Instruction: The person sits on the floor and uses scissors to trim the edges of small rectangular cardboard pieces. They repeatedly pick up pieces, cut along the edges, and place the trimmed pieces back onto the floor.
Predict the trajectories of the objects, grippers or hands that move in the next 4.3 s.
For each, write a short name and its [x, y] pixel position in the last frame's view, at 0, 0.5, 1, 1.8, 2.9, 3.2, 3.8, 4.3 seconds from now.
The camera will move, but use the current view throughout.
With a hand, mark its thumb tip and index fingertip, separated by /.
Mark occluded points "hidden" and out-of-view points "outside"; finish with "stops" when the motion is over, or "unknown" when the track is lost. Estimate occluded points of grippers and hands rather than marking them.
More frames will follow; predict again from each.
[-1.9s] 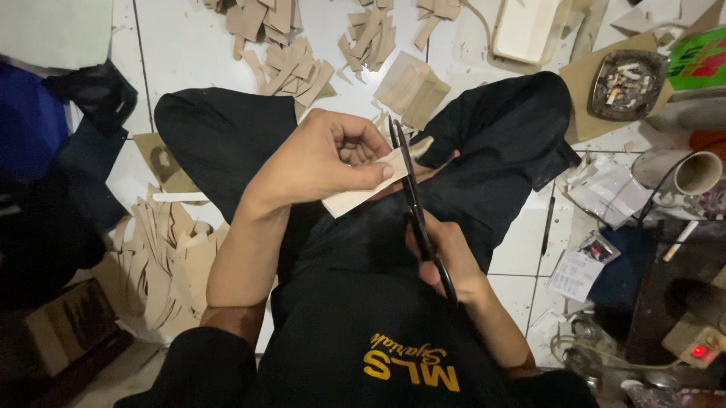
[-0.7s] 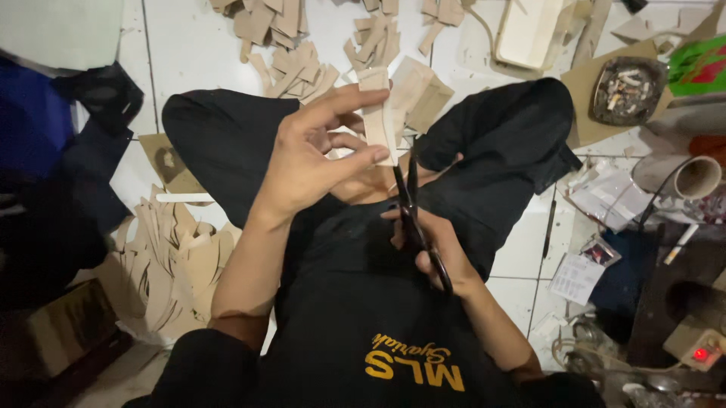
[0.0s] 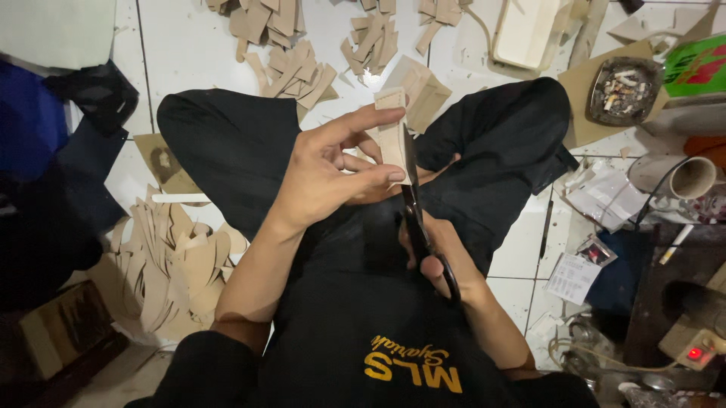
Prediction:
large black scissors: [413, 206] [415, 204] [420, 212] [418, 201] [425, 189] [475, 167] [468, 160] [466, 160]
small cardboard piece: [392, 136] [396, 139] [416, 161] [376, 149] [373, 140] [391, 134] hidden hidden
small cardboard piece: [382, 119] [382, 119] [382, 119] [382, 119] [382, 119] [385, 122] [387, 126] [383, 134]
left hand: [401, 173]/[397, 115] [390, 147]/[380, 113] [410, 173]/[402, 137] [365, 155]/[382, 153] [372, 136]/[382, 144] [389, 123]/[394, 114] [380, 132]/[386, 108] [380, 132]/[376, 116]
right hand: [438, 277]/[399, 246] [434, 269]/[407, 252] [430, 262]/[387, 234] [434, 262]/[398, 235] [415, 210]/[414, 226] [475, 174]/[449, 199] [472, 170]/[445, 192] [443, 178]/[434, 181]

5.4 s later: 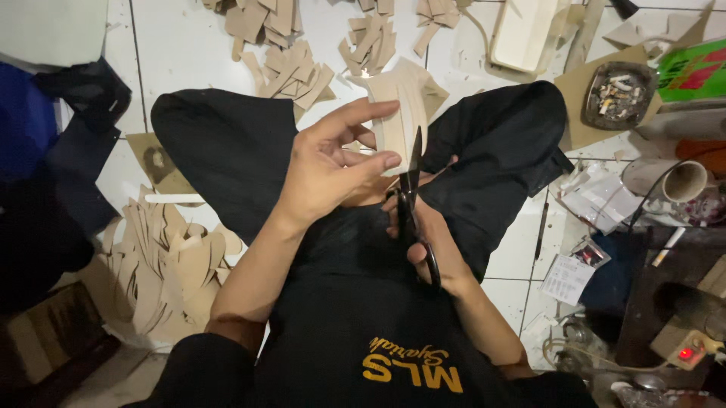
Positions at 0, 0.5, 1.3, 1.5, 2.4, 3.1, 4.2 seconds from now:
large black scissors: [408, 202] [413, 200] [420, 212] [420, 216] [414, 214] [416, 213] [508, 154]
small cardboard piece: [397, 119] [410, 122] [411, 164] [411, 168] [389, 171] [385, 183] [407, 122]
left hand: [397, 164]/[390, 109] [398, 166]/[384, 99] [410, 202]/[405, 127] [412, 205]/[409, 131] [393, 165]/[395, 158] [396, 182]/[402, 172] [403, 167]/[395, 136]
right hand: [424, 255]/[383, 212] [430, 262]/[402, 243] [434, 262]/[395, 232] [430, 262]/[401, 244] [431, 278]/[389, 240] [420, 288]/[391, 240] [418, 185]/[441, 168]

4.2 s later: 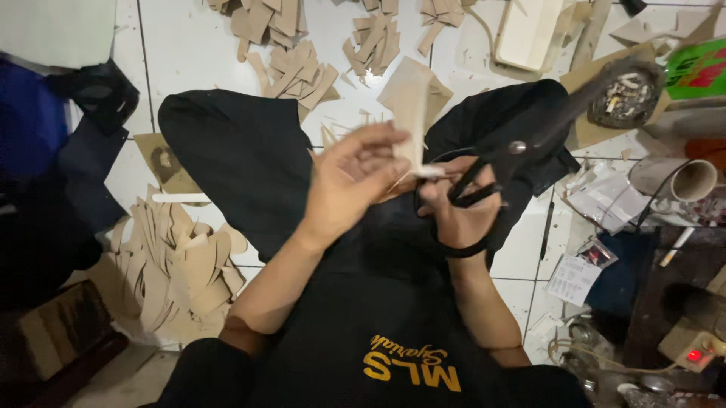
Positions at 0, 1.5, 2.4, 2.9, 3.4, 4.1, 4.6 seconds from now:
large black scissors: [510, 153] [410, 211] [417, 224] [421, 236] [407, 214] [406, 210] [469, 169]
small cardboard piece: [410, 122] [385, 139] [412, 167] [421, 185] [373, 174] [366, 180] [386, 144]
left hand: [406, 167]/[397, 136] [379, 152]/[371, 110] [407, 182]/[403, 138] [413, 198]/[415, 154] [371, 170]/[384, 184] [389, 179]/[382, 203] [384, 132]/[393, 124]
right hand: [421, 185]/[444, 168] [451, 275]/[409, 262] [435, 273]/[397, 242] [434, 277]/[400, 246] [431, 287]/[385, 228] [435, 282]/[406, 255] [477, 184]/[444, 204]

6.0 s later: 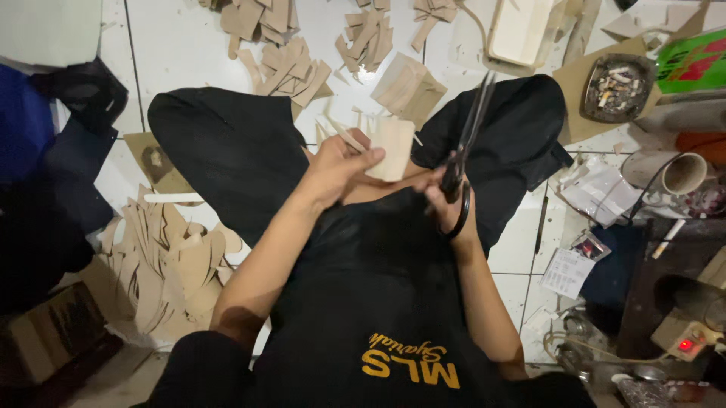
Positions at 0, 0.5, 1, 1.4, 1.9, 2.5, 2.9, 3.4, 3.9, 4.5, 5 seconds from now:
large black scissors: [462, 159] [513, 112] [405, 206] [410, 194] [413, 194] [413, 209] [421, 233] [418, 222] [421, 218] [428, 186] [441, 176]
small cardboard piece: [389, 148] [427, 151] [362, 68] [399, 111] [404, 117] [405, 153] [413, 186] [378, 199] [380, 197] [379, 238] [374, 150]
left hand: [387, 151]/[375, 149] [379, 160]/[344, 108] [362, 111]/[346, 77] [395, 158]/[383, 121] [399, 162]/[381, 122] [402, 179]/[384, 133] [416, 205]/[405, 158] [364, 207]/[397, 193] [364, 200]/[402, 187] [380, 236]/[398, 194] [374, 170]/[368, 147]
right hand: [426, 185]/[433, 175] [440, 159]/[462, 145] [415, 253]/[381, 216] [429, 256]/[386, 209] [431, 270]/[396, 247] [428, 285]/[394, 256] [427, 289]/[394, 240] [444, 300]/[396, 248] [446, 296]/[407, 250] [388, 249]/[396, 226] [408, 210]/[408, 189]

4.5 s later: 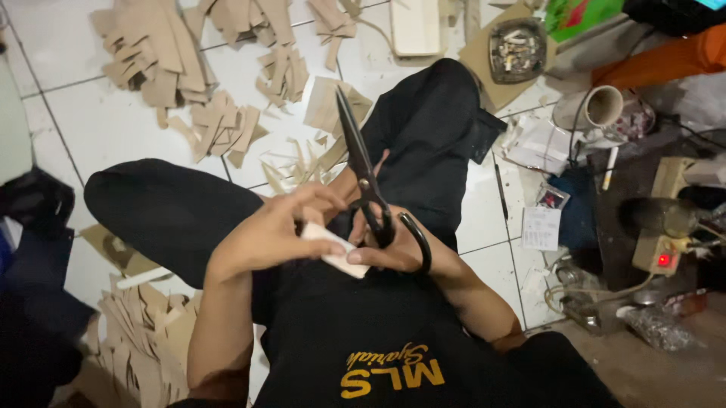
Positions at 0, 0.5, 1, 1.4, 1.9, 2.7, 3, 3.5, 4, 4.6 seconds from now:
large black scissors: [368, 187] [376, 174] [342, 222] [342, 226] [342, 219] [343, 229] [355, 233] [360, 238] [338, 224] [345, 220]
small cardboard piece: [336, 249] [306, 169] [283, 141] [292, 157] [295, 158] [313, 182] [324, 192] [341, 202] [295, 208] [296, 205]
left hand: [335, 247]/[342, 203] [311, 187]/[300, 168] [297, 176]/[274, 134] [301, 190]/[285, 151] [307, 192]/[286, 148] [313, 191]/[289, 158] [326, 201]/[303, 167] [339, 210]/[324, 174] [298, 210]/[309, 230] [304, 200]/[312, 221]
right hand: [347, 257]/[350, 233] [352, 215]/[352, 195] [365, 268]/[326, 240] [376, 273]/[331, 250] [374, 277]/[358, 263] [376, 278]/[342, 265] [379, 279]/[334, 248] [367, 273]/[357, 275] [383, 288]/[329, 244] [372, 275]/[369, 265]

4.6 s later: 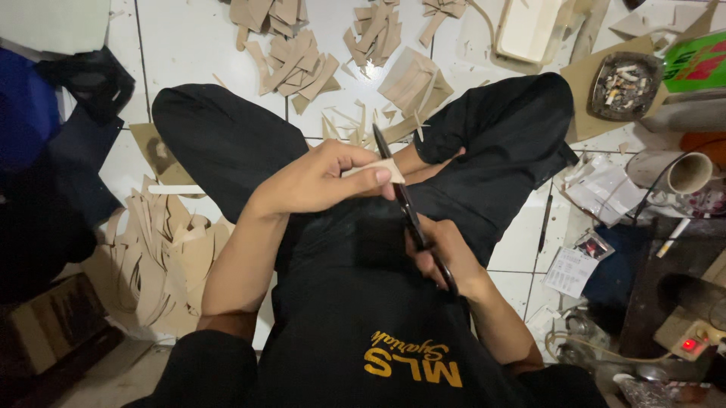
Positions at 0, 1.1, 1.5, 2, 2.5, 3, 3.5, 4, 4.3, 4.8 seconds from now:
large black scissors: [405, 202] [468, 149] [466, 152] [469, 139] [458, 152] [417, 203] [421, 204] [484, 146] [477, 143] [405, 213]
small cardboard piece: hidden hidden [400, 109] [398, 154] [387, 153] [387, 168] [379, 167] [410, 157] [411, 141] [362, 83]
left hand: [388, 170]/[385, 193] [398, 119]/[397, 109] [403, 122]/[405, 111] [398, 149]/[402, 151] [381, 153]/[398, 154] [399, 164]/[395, 176] [394, 172]/[386, 177] [380, 126]/[360, 107] [401, 158]/[399, 132] [360, 115]/[348, 73]
right hand: [421, 264]/[410, 253] [475, 155]/[444, 176] [471, 158]/[440, 178] [408, 173]/[428, 151] [457, 209]/[423, 179] [430, 267]/[396, 216] [420, 249]/[419, 238] [409, 186]/[428, 179] [394, 187]/[411, 175] [419, 257]/[380, 225]

